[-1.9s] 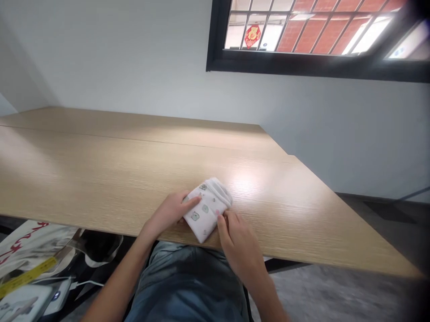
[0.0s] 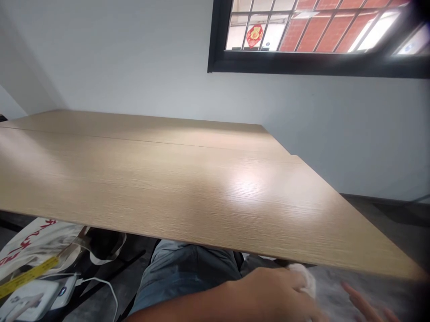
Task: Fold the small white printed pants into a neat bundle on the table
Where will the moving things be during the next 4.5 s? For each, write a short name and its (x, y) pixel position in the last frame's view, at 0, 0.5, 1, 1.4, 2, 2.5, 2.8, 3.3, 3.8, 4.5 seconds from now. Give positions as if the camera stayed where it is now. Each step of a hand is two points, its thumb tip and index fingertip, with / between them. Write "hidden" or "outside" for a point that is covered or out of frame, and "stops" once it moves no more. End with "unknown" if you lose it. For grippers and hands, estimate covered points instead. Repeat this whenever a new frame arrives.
small white printed pants: (304, 281) hidden (208, 197) (210, 181) (211, 172) (199, 183) (207, 170) (208, 175) (215, 176) (185, 195)

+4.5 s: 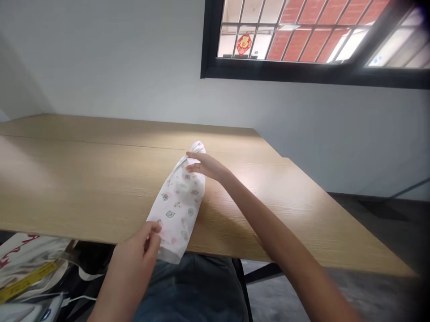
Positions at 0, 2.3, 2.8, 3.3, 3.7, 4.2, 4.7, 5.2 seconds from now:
small white printed pants: (180, 201) (195, 239) (202, 212) (204, 213) (200, 214) (201, 231) (203, 216) (205, 219)
left hand: (154, 233)/(161, 231) (177, 252)/(187, 235) (186, 177)/(188, 168) (215, 192)/(219, 186) (207, 186)/(214, 175) (174, 272)/(187, 241) (183, 205)/(181, 214) (203, 204)/(203, 189)

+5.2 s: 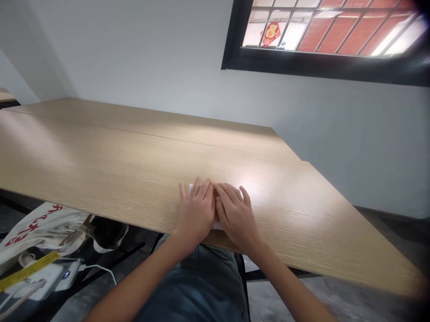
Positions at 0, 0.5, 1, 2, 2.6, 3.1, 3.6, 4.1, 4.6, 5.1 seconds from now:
small white printed pants: (215, 213) (213, 210) (204, 206) outside (293, 320) (335, 309) (274, 230) (218, 193) (215, 186) (208, 191)
left hand: (215, 198)/(215, 184) (198, 181)/(200, 179) (200, 208)/(192, 217) outside (274, 320)/outside (299, 262)/(341, 268) (214, 158)/(230, 167) (198, 160)/(198, 153) (201, 167)/(202, 162) (197, 253)/(205, 224)
right hand: (220, 198)/(214, 186) (239, 243)/(234, 251) (221, 201)/(219, 201) unknown

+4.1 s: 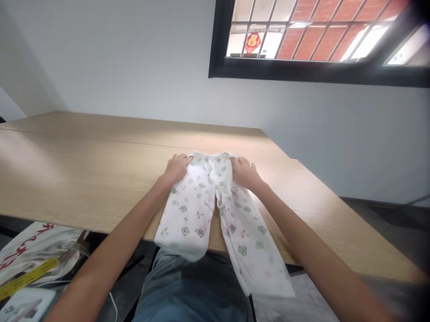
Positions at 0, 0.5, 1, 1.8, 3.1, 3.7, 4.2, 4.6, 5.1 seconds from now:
small white printed pants: (214, 197) (210, 191) (203, 196) (207, 190) (193, 205) (206, 211) (208, 214) (205, 212) (204, 209)
left hand: (192, 166)/(192, 159) (195, 172)/(197, 168) (196, 260)/(203, 230) (266, 217)/(258, 205) (173, 229)/(183, 221) (194, 228)/(196, 237) (213, 214)/(216, 198) (171, 252)/(200, 230) (177, 240)/(191, 230)
right hand: (235, 167)/(231, 159) (220, 168)/(214, 160) (189, 169)/(187, 162) (222, 178)/(215, 172) (205, 151)/(202, 154) (207, 168)/(203, 171) unknown

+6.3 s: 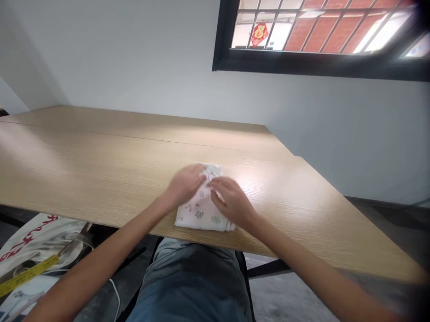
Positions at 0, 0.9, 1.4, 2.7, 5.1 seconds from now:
small white printed pants: (204, 204) (201, 208) (208, 241) (210, 209) (302, 280)
left hand: (205, 177)/(207, 170) (203, 192)/(211, 179) (178, 255)/(196, 238) (202, 181)/(203, 174) outside
right hand: (211, 193)/(207, 189) (214, 219)/(208, 206) (227, 262)/(217, 234) (216, 256)/(212, 245) unknown

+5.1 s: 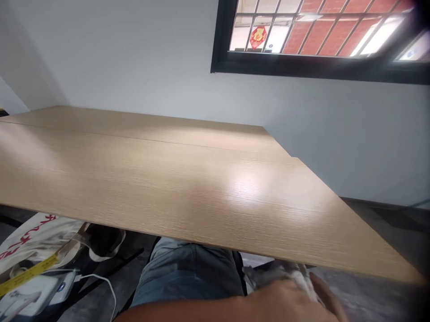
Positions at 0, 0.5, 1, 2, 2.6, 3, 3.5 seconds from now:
small white printed pants: (296, 279) (357, 278) (265, 191) (209, 181) (209, 176) (199, 188) (209, 184)
left hand: outside (333, 219)/(365, 245) (191, 154)/(213, 107) (192, 164)/(194, 155) (196, 187)/(195, 185) (192, 289)/(193, 240) (247, 195)/(243, 185)

